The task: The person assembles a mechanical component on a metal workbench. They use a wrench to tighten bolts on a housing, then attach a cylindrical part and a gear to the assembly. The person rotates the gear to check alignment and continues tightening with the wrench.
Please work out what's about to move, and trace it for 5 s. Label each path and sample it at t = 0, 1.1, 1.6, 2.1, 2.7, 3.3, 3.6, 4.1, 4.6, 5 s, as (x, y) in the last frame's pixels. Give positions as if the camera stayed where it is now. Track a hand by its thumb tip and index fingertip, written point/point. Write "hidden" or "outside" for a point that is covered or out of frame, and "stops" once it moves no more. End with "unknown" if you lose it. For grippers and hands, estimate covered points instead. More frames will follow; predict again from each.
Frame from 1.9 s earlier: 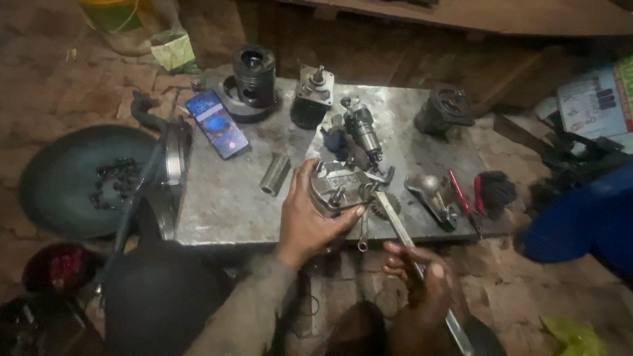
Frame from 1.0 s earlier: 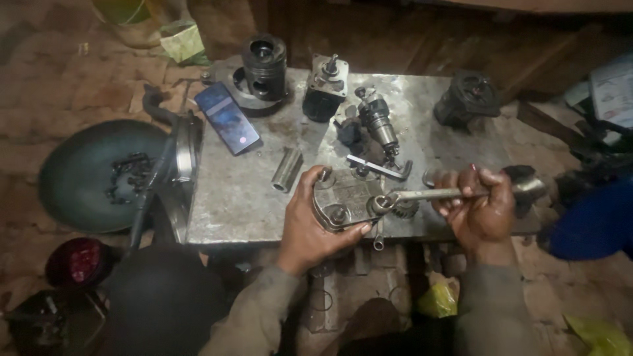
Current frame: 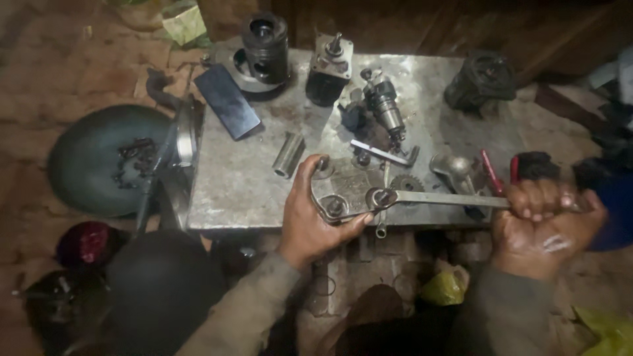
long steel ring wrench: (482, 201) (455, 142) (462, 157) (464, 160) (482, 146) (453, 223) (452, 211) (456, 258) (433, 269) (493, 234)
left hand: (367, 216)/(321, 153) (367, 223)/(329, 154) (370, 219)/(331, 152) stops
right hand: (594, 193)/(564, 216) (546, 111)/(527, 129) (554, 126)/(535, 148) (556, 141)/(534, 159) (560, 132)/(543, 150) (561, 232)/(547, 251) (580, 214)/(542, 229) (567, 317)/(545, 300) (579, 340)/(527, 344) (632, 304)/(587, 316)

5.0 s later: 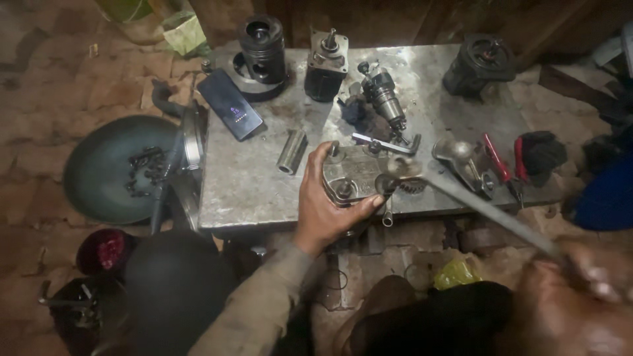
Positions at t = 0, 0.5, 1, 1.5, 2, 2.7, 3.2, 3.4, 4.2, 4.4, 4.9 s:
metal hydraulic pump housing: (356, 176) (360, 177) (361, 183) (371, 180) (366, 181) (367, 185) stops
long steel ring wrench: (500, 219) (506, 210) (505, 233) (482, 242) (499, 246) (512, 194) (509, 214) (510, 222) (532, 214) (559, 185) (520, 128)
left hand: (377, 202)/(333, 145) (385, 203)/(334, 145) (383, 217)/(335, 152) (393, 212)/(340, 150) (390, 211)/(339, 151) (382, 220)/(338, 155) (385, 217)/(339, 155) (387, 220)/(345, 155) (392, 216)/(342, 154) (391, 216)/(343, 153) (390, 218)/(345, 149)
right hand: outside/(599, 296) outside/(610, 260) (630, 301)/(612, 301) (597, 331)/(585, 328) (617, 327)/(594, 325) outside/(612, 214) (614, 249)/(606, 263) (609, 261)/(597, 274) outside/(632, 256) outside (607, 98)/(584, 111)

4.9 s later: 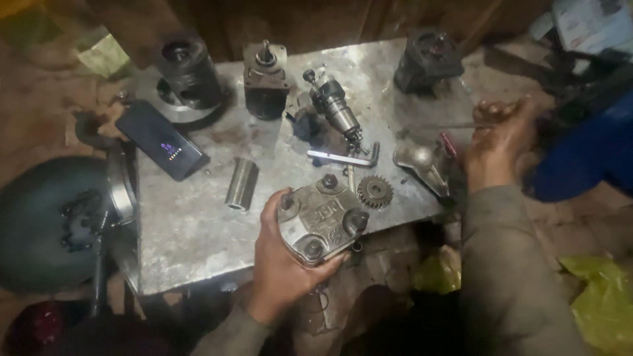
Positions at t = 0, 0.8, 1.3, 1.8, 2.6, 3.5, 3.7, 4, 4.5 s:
metal hydraulic pump housing: (319, 222) (320, 225) (320, 228) (320, 227) (311, 233) (315, 231) (318, 227) (313, 232) (317, 221)
long steel ring wrench: (463, 126) (395, 136) (378, 132) stops
left hand: (345, 257)/(285, 189) (345, 262)/(283, 192) (346, 267)/(285, 193) (344, 266)/(285, 192) (335, 264)/(284, 193) (336, 260)/(273, 190) (335, 262)/(276, 189) (336, 265)/(278, 191) (337, 259)/(275, 191)
right hand: (535, 92)/(518, 106) (419, 132)/(428, 130) (356, 219)/(344, 198) (333, 252)/(328, 212) (287, 214)/(283, 198) (282, 214)/(291, 198) (287, 213)/(274, 201) (290, 219)/(281, 204) (309, 160)/(325, 148)

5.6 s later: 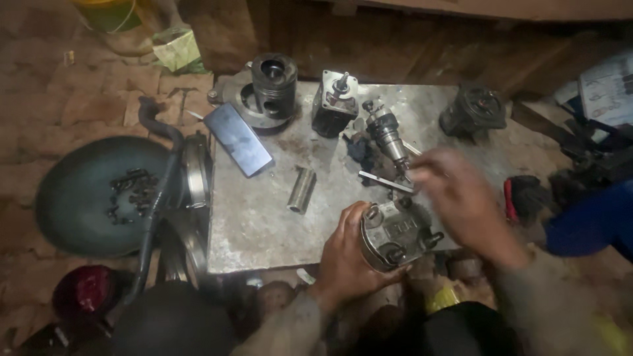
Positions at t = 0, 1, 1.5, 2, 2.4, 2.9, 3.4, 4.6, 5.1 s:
metal hydraulic pump housing: (396, 235) (313, 238) (295, 241) (293, 246) (301, 232) (302, 231) (302, 231) (303, 224) (307, 224)
dark greasy rag: (529, 197) (529, 197) (529, 197) (529, 197) (529, 197) hidden hidden (334, 223) (343, 222)
left hand: (408, 267)/(367, 200) (311, 252)/(272, 221) (280, 260)/(268, 248) (274, 267)/(272, 260) (285, 265)/(278, 260) (227, 249)/(215, 238) (233, 228)/(218, 217) (220, 225)/(218, 209) (236, 224)/(230, 208)
right hand: (418, 175)/(416, 172) (362, 229)/(360, 224) (348, 225)/(341, 219) (339, 225)/(338, 220) (354, 210)/(363, 200) unknown

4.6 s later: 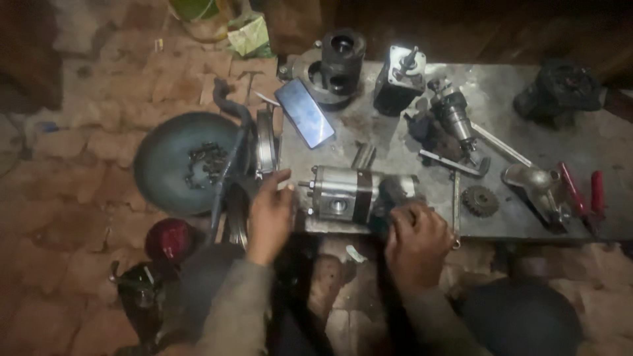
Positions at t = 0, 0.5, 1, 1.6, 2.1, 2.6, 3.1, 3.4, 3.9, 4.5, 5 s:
metal hydraulic pump housing: (362, 198) (367, 197) (370, 203) (363, 202) (367, 200) (367, 200) (367, 200) (380, 204) (373, 201) (356, 211) (358, 210)
dark greasy rag: (395, 198) (407, 196) (385, 202) (344, 253) (332, 261) (296, 246) (433, 190) (515, 207) (450, 172) (432, 181) (432, 181)
left hand: (289, 187)/(288, 174) (305, 187)/(299, 173) (301, 188)/(293, 176) (299, 189)/(292, 176) (314, 205)/(315, 187) (267, 185)/(275, 196) (436, 212)/(426, 154) (429, 228)/(426, 154) (421, 229)/(418, 169) (309, 184)/(298, 188) (305, 200)/(302, 196)
right hand: (382, 223)/(381, 210) (385, 214)/(389, 198) (372, 222)/(373, 212) (360, 264)/(350, 246) (351, 263)/(345, 247) (339, 265)/(331, 239) (441, 192)/(438, 156) (540, 164)/(524, 162) (455, 165)/(463, 141) (447, 186)/(449, 175) (480, 189)/(483, 181)

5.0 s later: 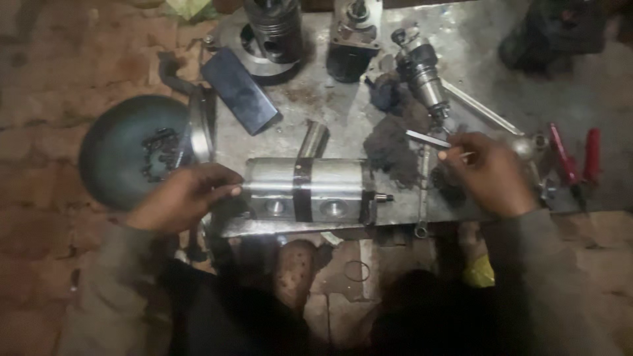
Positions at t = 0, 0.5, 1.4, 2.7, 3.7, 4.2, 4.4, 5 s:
small toothed gear: (447, 180) (448, 172) (453, 167) hidden (380, 280) (459, 231) (462, 201) (455, 180)
left hand: (235, 193)/(238, 186) (254, 171)/(244, 141) (285, 177)/(274, 139) (326, 213)/(317, 161) (328, 214)/(317, 160) (328, 213)/(317, 160) (329, 213)/(318, 160) (323, 200)/(317, 151)
right hand: (444, 155)/(450, 143) (436, 191)/(451, 156) (435, 183)/(459, 146) (352, 297)/(354, 291) (370, 288)/(384, 268) (443, 219)/(460, 218) (439, 193)/(469, 194) (385, 215)/(401, 204)

